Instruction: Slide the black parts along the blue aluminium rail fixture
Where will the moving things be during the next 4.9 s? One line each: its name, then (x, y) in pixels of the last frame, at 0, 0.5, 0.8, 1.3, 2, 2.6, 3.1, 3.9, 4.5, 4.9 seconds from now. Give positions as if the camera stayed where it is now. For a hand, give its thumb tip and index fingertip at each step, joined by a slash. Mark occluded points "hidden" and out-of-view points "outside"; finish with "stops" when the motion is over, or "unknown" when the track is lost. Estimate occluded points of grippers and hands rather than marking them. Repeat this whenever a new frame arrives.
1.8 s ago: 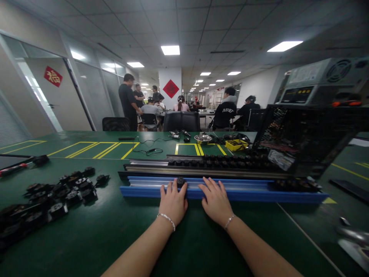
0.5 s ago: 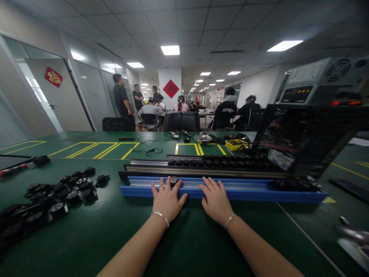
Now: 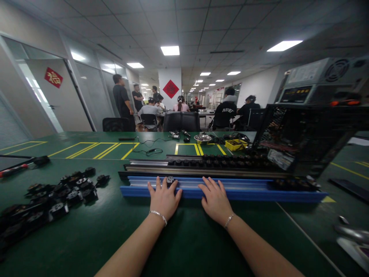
small black part: (170, 181) (168, 181) (168, 181) (164, 181) (159, 181) (154, 180) (150, 180) (145, 179) (140, 179) (138, 179)
left hand: (181, 190)/(177, 180) (178, 189)/(175, 180) (178, 189)/(174, 180) (175, 187)/(171, 181) (170, 185)/(166, 182) (164, 184)/(161, 182) (159, 183)/(157, 183) (153, 183)/(152, 182) (147, 182)/(146, 181) (145, 182)/(144, 180)

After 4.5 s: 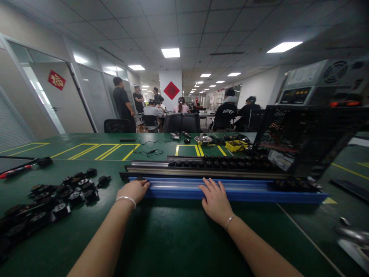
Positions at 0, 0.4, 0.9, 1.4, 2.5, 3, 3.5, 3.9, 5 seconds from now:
small black part: (141, 180) (139, 180) (137, 180) (134, 180) hidden (119, 181) (105, 188) hidden hidden

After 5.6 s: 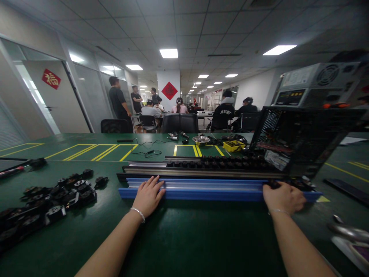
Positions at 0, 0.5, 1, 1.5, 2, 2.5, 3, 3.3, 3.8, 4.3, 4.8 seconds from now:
small black part: (274, 185) (272, 185) (271, 184) (268, 184) (267, 184) (265, 183) (264, 183) stops
right hand: (268, 184)/(278, 183) (266, 184)/(273, 184) (265, 184)/(272, 183) (262, 184)/(272, 180) (261, 184)/(268, 181) (259, 184)/(267, 180) (258, 184)/(267, 179) (257, 183)/(265, 180) (256, 184)/(264, 181) stops

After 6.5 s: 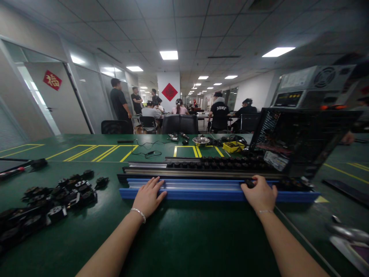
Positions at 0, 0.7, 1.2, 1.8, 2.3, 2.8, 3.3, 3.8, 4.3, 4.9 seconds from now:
small black part: (250, 183) (245, 182) (244, 183) (242, 183) (241, 183) (239, 183) (234, 184) (232, 184) (230, 183) (227, 183)
right hand: (245, 184)/(252, 179) (241, 184)/(246, 178) (239, 184)/(245, 178) (238, 184)/(243, 178) (236, 184)/(241, 178) (234, 184)/(238, 179) (230, 184)/(234, 178) (228, 184)/(233, 177) (227, 184)/(231, 179) (225, 185)/(228, 179)

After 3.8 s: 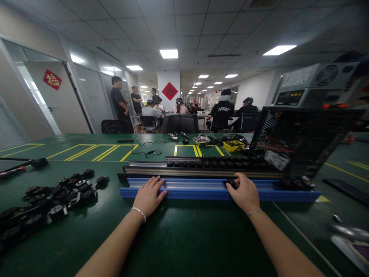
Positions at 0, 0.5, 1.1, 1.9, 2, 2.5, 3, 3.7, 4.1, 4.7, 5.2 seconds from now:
small black part: (232, 183) (230, 182) (227, 183) (224, 183) (224, 183) (222, 183) (220, 183) (218, 183) (217, 183) (213, 183) (210, 183)
right hand: (229, 183)/(234, 177) (227, 184)/(231, 178) (225, 184)/(228, 179) (222, 184)/(226, 179) (222, 184)/(225, 179) (221, 184)/(224, 179) (220, 185)/(222, 179) (218, 184)/(220, 180) (217, 185)/(220, 180) (215, 186)/(216, 182) (215, 187)/(214, 183)

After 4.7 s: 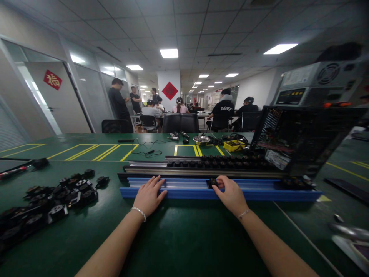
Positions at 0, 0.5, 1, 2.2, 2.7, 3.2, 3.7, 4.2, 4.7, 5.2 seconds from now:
small black part: (213, 182) (210, 182) (207, 183) (200, 183) (198, 183) (195, 183) (195, 183) (193, 183) (190, 183) (189, 183)
right hand: (216, 186)/(216, 181) (215, 186)/(215, 183) (213, 188)/(212, 183) (208, 194)/(204, 185) (206, 196)/(202, 185) (205, 198)/(199, 186) (204, 199)/(198, 186) (202, 199)/(196, 186) (200, 201)/(194, 189) (198, 201)/(192, 189)

